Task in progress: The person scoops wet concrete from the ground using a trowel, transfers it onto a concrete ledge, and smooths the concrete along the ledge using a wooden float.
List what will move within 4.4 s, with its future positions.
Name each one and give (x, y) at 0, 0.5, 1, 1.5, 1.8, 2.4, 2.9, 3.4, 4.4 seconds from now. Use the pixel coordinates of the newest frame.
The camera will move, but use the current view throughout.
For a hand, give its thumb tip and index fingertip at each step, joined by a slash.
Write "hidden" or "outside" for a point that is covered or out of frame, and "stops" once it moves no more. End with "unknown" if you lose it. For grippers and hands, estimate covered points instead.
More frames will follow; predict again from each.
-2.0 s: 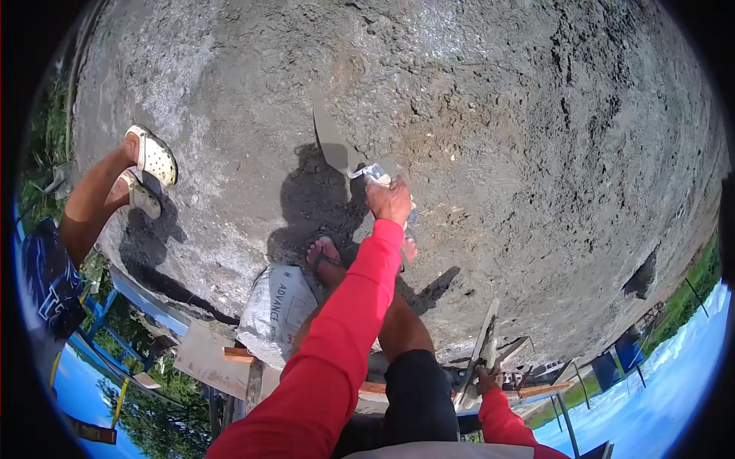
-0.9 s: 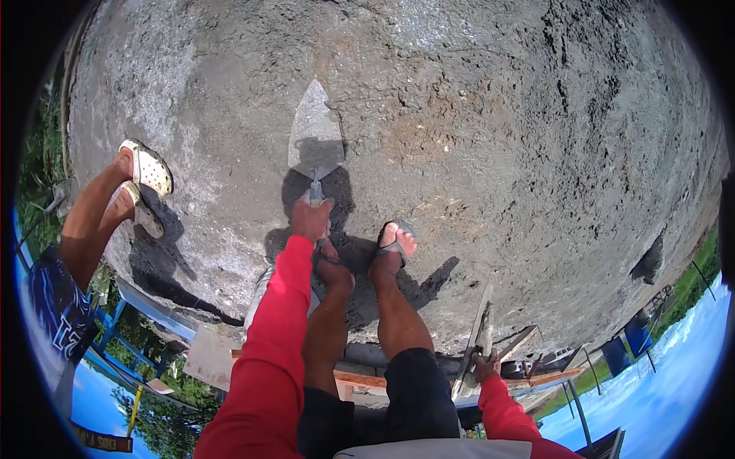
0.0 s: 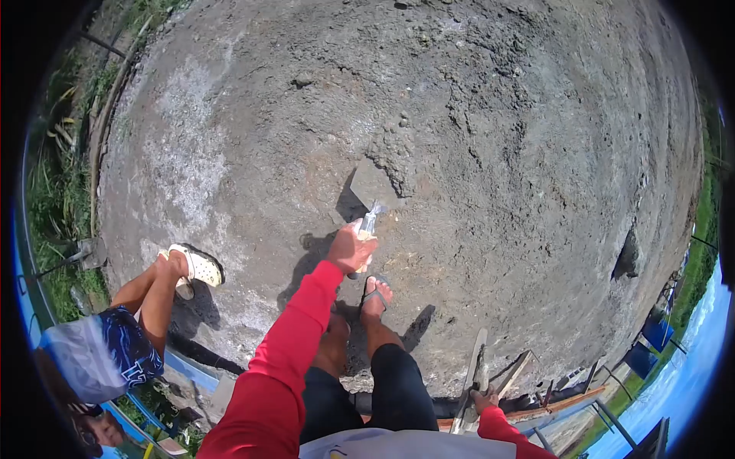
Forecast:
pointed metal trowel: (374, 197) (146, 234) hidden hidden hidden hidden (67, 377) (85, 391) (133, 429)
wooden float: (474, 379) (501, 359) (326, 198) outside hidden (32, 210) (44, 286) (58, 342) (119, 445)
left hand: (372, 240)/(367, 238) (163, 327)/(163, 332) unknown
right hand: (472, 391)/(482, 386) (494, 393)/(506, 386) (354, 295)/(403, 252) outside unknown

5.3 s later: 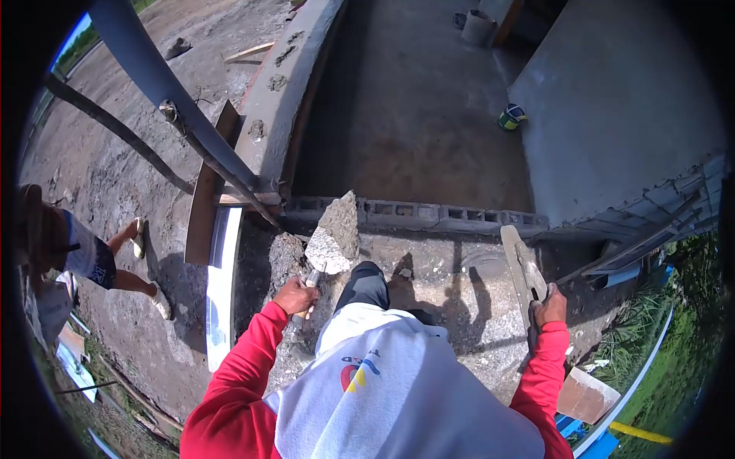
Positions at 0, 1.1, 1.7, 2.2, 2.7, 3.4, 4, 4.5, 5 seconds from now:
pointed metal trowel: (328, 250) (375, 67) (385, 25) outside outside outside outside outside outside
wooden float: (527, 281) (489, 147) (477, 73) (468, 54) (450, 17) outside outside outside outside
left hand: (318, 294)/(313, 298) (381, 81)/(380, 82) (389, 32)/(388, 33) (373, 0)/(371, 1) outside outside outside outside outside
right hand: (536, 304)/(551, 286) (495, 150)/(502, 148) (479, 72)/(483, 71) (467, 53)/(478, 58) (449, 16)/(456, 20) outside outside outside outside

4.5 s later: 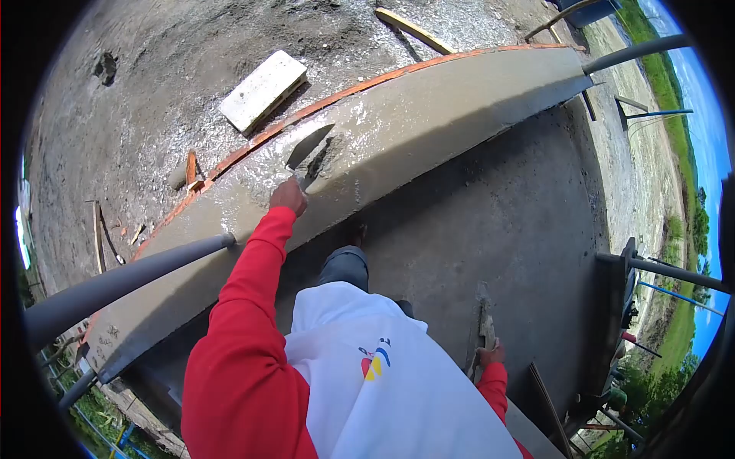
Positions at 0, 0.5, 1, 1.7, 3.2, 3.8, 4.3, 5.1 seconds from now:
pointed metal trowel: (305, 155) (344, 129) (418, 120) (432, 140) (426, 160) (460, 155) (465, 155) (435, 153)
wooden float: (483, 335) (491, 203) (402, 149) (306, 185) (293, 183) (317, 168) (318, 157) (286, 180)
left hand: (297, 194)/(294, 191) (351, 177)/(349, 184) (409, 158)/(405, 163) (322, 188)/(311, 192) (295, 187)/(293, 194) (318, 166)/(320, 172) (326, 155)/(321, 162) (293, 184)/(287, 189)
right hand: (478, 349)/(493, 341) (491, 214)/(501, 199) (416, 155)/(407, 149) (439, 175)/(438, 171) (434, 189)/(435, 189) (468, 182)/(467, 182) (473, 180)/(472, 181) (448, 178)/(446, 178)

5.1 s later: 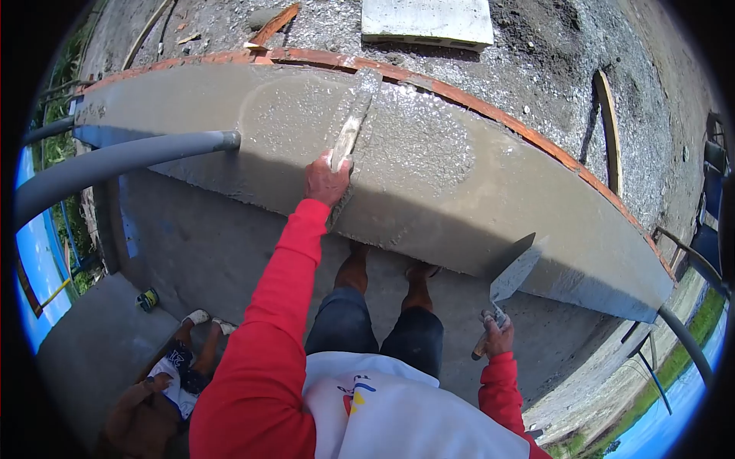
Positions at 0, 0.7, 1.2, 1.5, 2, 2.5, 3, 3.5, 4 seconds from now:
pointed metal trowel: (509, 281) (493, 274) (504, 292) (515, 309) (519, 324) (522, 329) (527, 325) (528, 328) (523, 345)
wooden float: (345, 147) (288, 145) (388, 161) (440, 177) (499, 202) (559, 242) (496, 194) (510, 207) (576, 255)
left hand: (347, 161)/(336, 157) (286, 148)/(284, 155) (387, 169)/(382, 174) (439, 185)/(431, 189) (502, 209)/(491, 210) (558, 250)/(550, 241) (498, 201)/(488, 198) (510, 207)/(505, 212) (577, 270)/(570, 260)
right hand: (490, 318)/(489, 312) (474, 313)/(473, 307) (483, 328)/(483, 323) (493, 340)/(492, 336) (496, 351)/(495, 346) (500, 353)/(498, 350) (505, 350)/(505, 347) (503, 353)/(503, 349) (512, 363)/(512, 359)

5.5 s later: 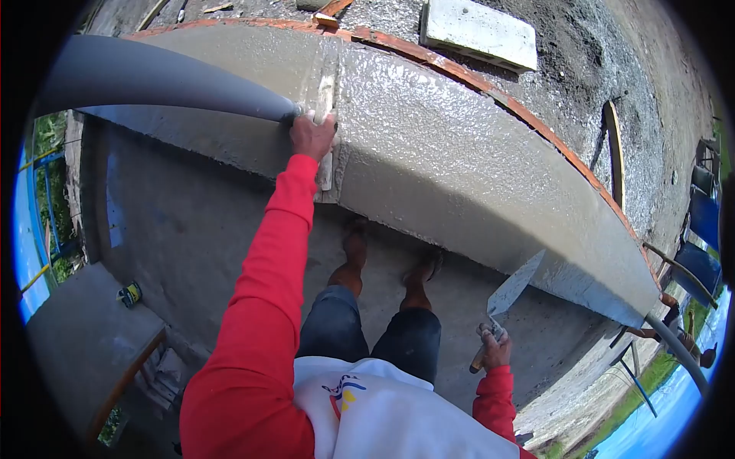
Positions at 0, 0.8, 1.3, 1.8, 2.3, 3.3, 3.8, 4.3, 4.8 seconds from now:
pointed metal trowel: (508, 294) (514, 329) (498, 358) (500, 358) (505, 332) (451, 341) (402, 347) (333, 335) (346, 324)
wooden float: (324, 120) (506, 193) (572, 245) (572, 267) (455, 190) (291, 199) (225, 161) (207, 140) (229, 95)
left hand: (331, 116)/(325, 121) (512, 197)/(503, 198) (578, 249)/(570, 245) (571, 280)/(565, 268) (463, 198)/(444, 186) (289, 219)/(286, 200) (215, 174)/(216, 158) (205, 144)/(207, 132) (224, 104)/(227, 91)
right hand: (487, 332)/(486, 326) (497, 358)/(495, 356) (482, 375)/(479, 376) (488, 375)/(484, 375) (490, 359)/(490, 358) (434, 372)/(439, 372) (364, 376)/(374, 381) (313, 363)/(323, 370) (325, 359)/(330, 362)

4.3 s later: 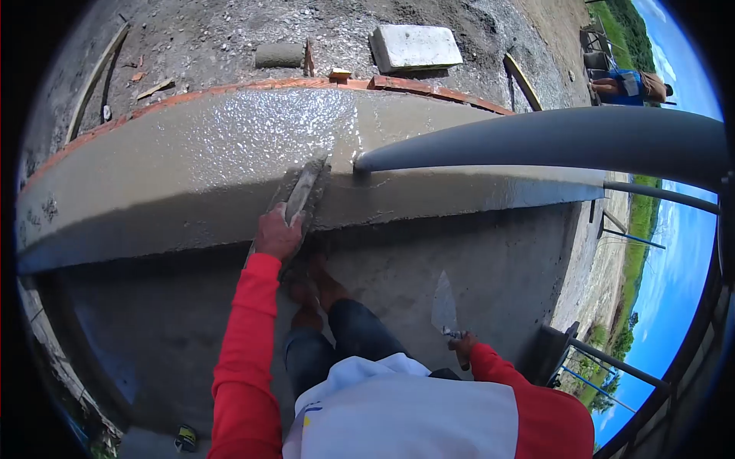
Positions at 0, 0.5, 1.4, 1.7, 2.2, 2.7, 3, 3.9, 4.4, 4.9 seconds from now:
pointed metal trowel: (444, 313) (447, 300) (419, 312) (422, 310) (428, 289) (399, 313) (358, 342) (253, 352) (208, 351) (209, 340)
wooden float: (292, 212) (299, 161) (317, 138) (292, 123) (245, 162) (141, 183) (86, 211) (50, 219) (44, 219) (45, 213)
left hand: (296, 216)/(282, 206) (301, 170)/(291, 157) (327, 143)/(322, 133) (299, 131)/(287, 124) (252, 164)/(238, 163) (144, 184)/(138, 188) (89, 209)/(87, 215) (48, 221)/(49, 223) (42, 216)/(46, 220) (45, 213)/(48, 214)
right hand: (448, 342)/(455, 342) (454, 331)/(456, 332) (424, 341)/(424, 345) (424, 338)/(426, 339) (435, 316)/(432, 319) (404, 343)/(403, 345) (360, 377)/(363, 375) (249, 394)/(261, 386) (202, 388)/(221, 386) (203, 373)/(217, 372)

